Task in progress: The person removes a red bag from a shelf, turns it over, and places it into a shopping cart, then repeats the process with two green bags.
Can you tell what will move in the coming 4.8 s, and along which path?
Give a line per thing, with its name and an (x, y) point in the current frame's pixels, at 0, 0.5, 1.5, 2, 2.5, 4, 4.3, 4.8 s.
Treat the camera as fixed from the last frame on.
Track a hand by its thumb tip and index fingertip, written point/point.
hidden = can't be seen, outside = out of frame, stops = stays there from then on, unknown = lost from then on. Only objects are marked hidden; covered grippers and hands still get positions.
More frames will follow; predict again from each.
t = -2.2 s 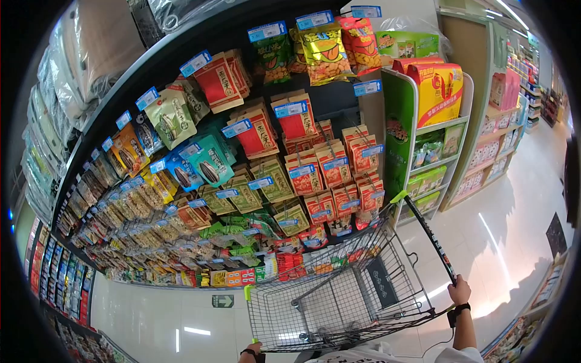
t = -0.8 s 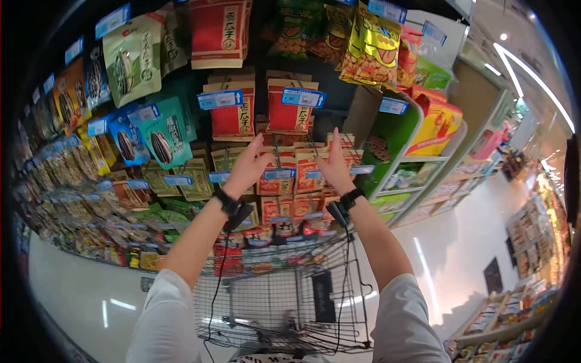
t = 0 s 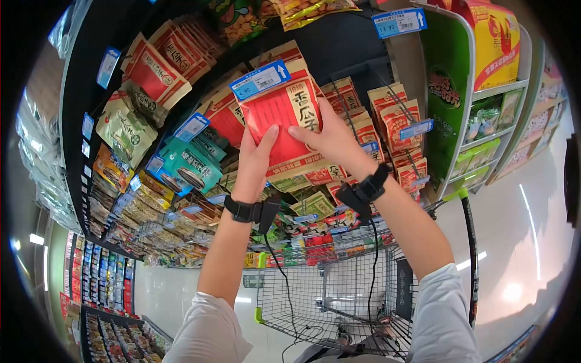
red sunflower seed bag: (283, 118) (258, 318) (203, 348) (202, 354) (200, 351) (217, 347) (214, 348) (212, 346)
left hand: (274, 126)/(268, 113) (261, 324)/(264, 299) (214, 357)/(219, 343) (212, 356)/(226, 347) (202, 354)/(210, 346) (224, 355)/(229, 345) (222, 355)/(227, 345) (218, 354)/(223, 343)
right hand: (293, 130)/(308, 104) (267, 326)/(280, 307) (226, 360)/(230, 351) outside/(212, 354) outside/(226, 351) (239, 359)/(242, 348) (236, 361)/(239, 351) (234, 357)/(240, 347)

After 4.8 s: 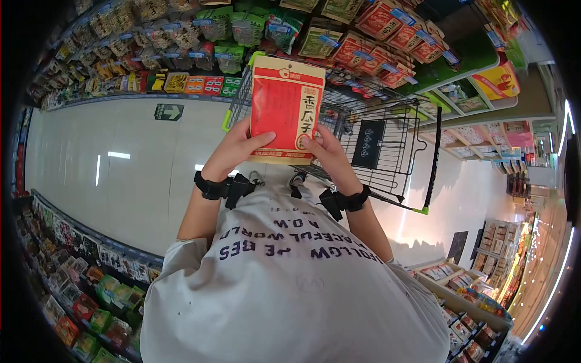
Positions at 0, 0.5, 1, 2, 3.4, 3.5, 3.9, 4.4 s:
red sunflower seed bag: (286, 110) (280, 97) (275, 88) (376, 132) (444, 165) (441, 164) (431, 159) (424, 152)
left hand: (274, 133)/(275, 117) (269, 117)/(268, 104) (271, 117)/(268, 94) (360, 147)/(360, 132) (329, 172)/(324, 175) (284, 193)/(279, 191) (285, 196)/(281, 192) (283, 208)/(279, 204)
right hand: (306, 137)/(304, 125) (312, 144)/(306, 144) (305, 137)/(317, 113) (374, 151)/(374, 140) (452, 172)/(448, 163) (449, 170)/(445, 162) (443, 163)/(438, 155) (437, 155)/(430, 147)

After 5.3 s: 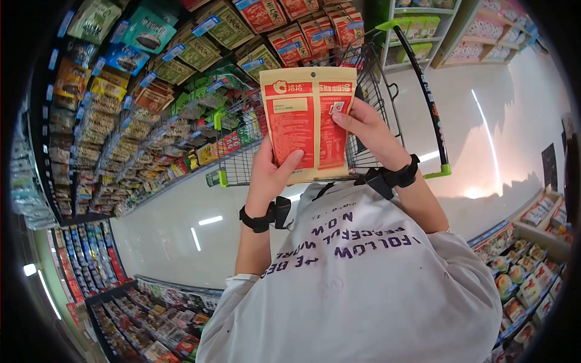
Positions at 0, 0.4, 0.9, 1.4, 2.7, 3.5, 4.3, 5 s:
red sunflower seed bag: (308, 124) (310, 118) (316, 121) (324, 145) (289, 133) (291, 125) (330, 114) (328, 113)
left hand: (300, 151)/(290, 131) (312, 145)/(298, 126) (297, 131)/(298, 119) (300, 132)/(322, 130) (269, 150)/(286, 144) (279, 133)/(281, 131) (326, 121)/(323, 109) (290, 111)/(291, 106)
right hand: (334, 116)/(327, 103) (334, 110)/(328, 95) (342, 96)/(324, 100) (337, 102)/(337, 91) (328, 93)/(312, 95) (294, 128)/(292, 129) (335, 120)/(336, 119) (335, 130)/(333, 133)

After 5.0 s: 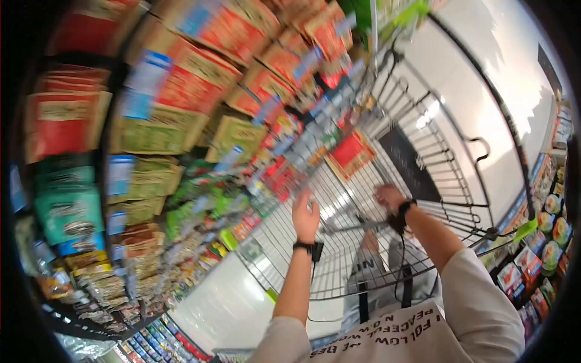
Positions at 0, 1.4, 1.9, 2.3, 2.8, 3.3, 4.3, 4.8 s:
red sunflower seed bag: (65, 124) (60, 118) (49, 168) (91, 249) (355, 329) (519, 296) (515, 315) (476, 358)
red sunflower seed bag: hidden hidden hidden hidden (306, 342) outside outside outside
left hand: (316, 202)/(313, 192) (53, 150)/(55, 139) (40, 208)/(46, 178) (87, 296)/(81, 253) outside/(324, 347) outside outside outside/(449, 362)
right hand: (377, 187)/(374, 190) (48, 133)/(54, 102) (33, 188)/(39, 157) (90, 290)/(78, 240) (367, 352)/(357, 324) unknown

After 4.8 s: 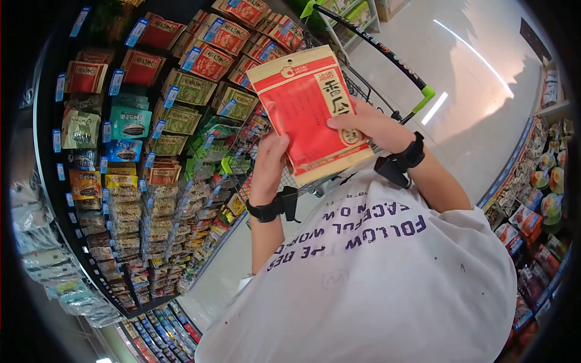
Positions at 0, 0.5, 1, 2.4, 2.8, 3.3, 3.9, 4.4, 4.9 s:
red sunflower seed bag: (310, 114) (305, 116) (285, 126) (230, 140) (219, 146) (217, 149) (214, 170) (203, 173) (216, 168)
red sunflower seed bag: (261, 122) (245, 138) (237, 162) (225, 156) (222, 159) (217, 166) (218, 171) (207, 183) (210, 171)
left hand: (285, 134)/(292, 122) (266, 162)/(250, 143) (251, 182)/(242, 167) (218, 168)/(222, 162) (221, 170)/(221, 169) (220, 178)/(215, 181) (209, 174)/(216, 161) (207, 180)/(221, 162) (203, 179)/(213, 164)
right hand: (329, 122)/(319, 100) (327, 115)/(316, 109) (302, 120)/(298, 116) (232, 143)/(233, 137) (222, 151)/(222, 143) (223, 161)/(220, 148) (209, 178)/(208, 164) (212, 192)/(202, 180) (212, 177)/(221, 157)

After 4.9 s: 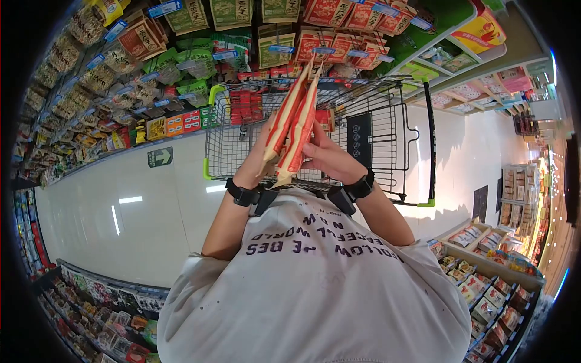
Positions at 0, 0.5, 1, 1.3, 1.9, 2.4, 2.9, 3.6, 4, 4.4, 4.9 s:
red sunflower seed bag: (300, 127) (313, 121) (334, 131) (335, 131) (348, 136) (350, 137) (372, 147) (391, 182) (394, 198) (393, 188) (352, 176)
red sunflower seed bag: (284, 120) (271, 124) (291, 118) (295, 119) (303, 120) (305, 125) (310, 122) (344, 156) (348, 169) (333, 172) (286, 147)
left hand: (271, 123)/(286, 114) (246, 148)/(279, 128) (273, 134)/(295, 122) (281, 123)/(296, 116) (296, 150)/(299, 122) (299, 139)/(301, 123) (287, 140)/(291, 124) (321, 169)/(326, 153) (328, 183)/(336, 175) (318, 199)/(314, 179) (263, 159)/(262, 140)
right hand: (306, 141)/(303, 116) (329, 133)/(326, 111) (347, 141)/(342, 125) (349, 137)/(345, 124) (361, 147)/(354, 131) (369, 142)/(358, 135) (388, 150)/(379, 141) (411, 179)/(392, 166) (419, 190)/(399, 180) (415, 191)/(398, 178) (387, 171)/(369, 161)

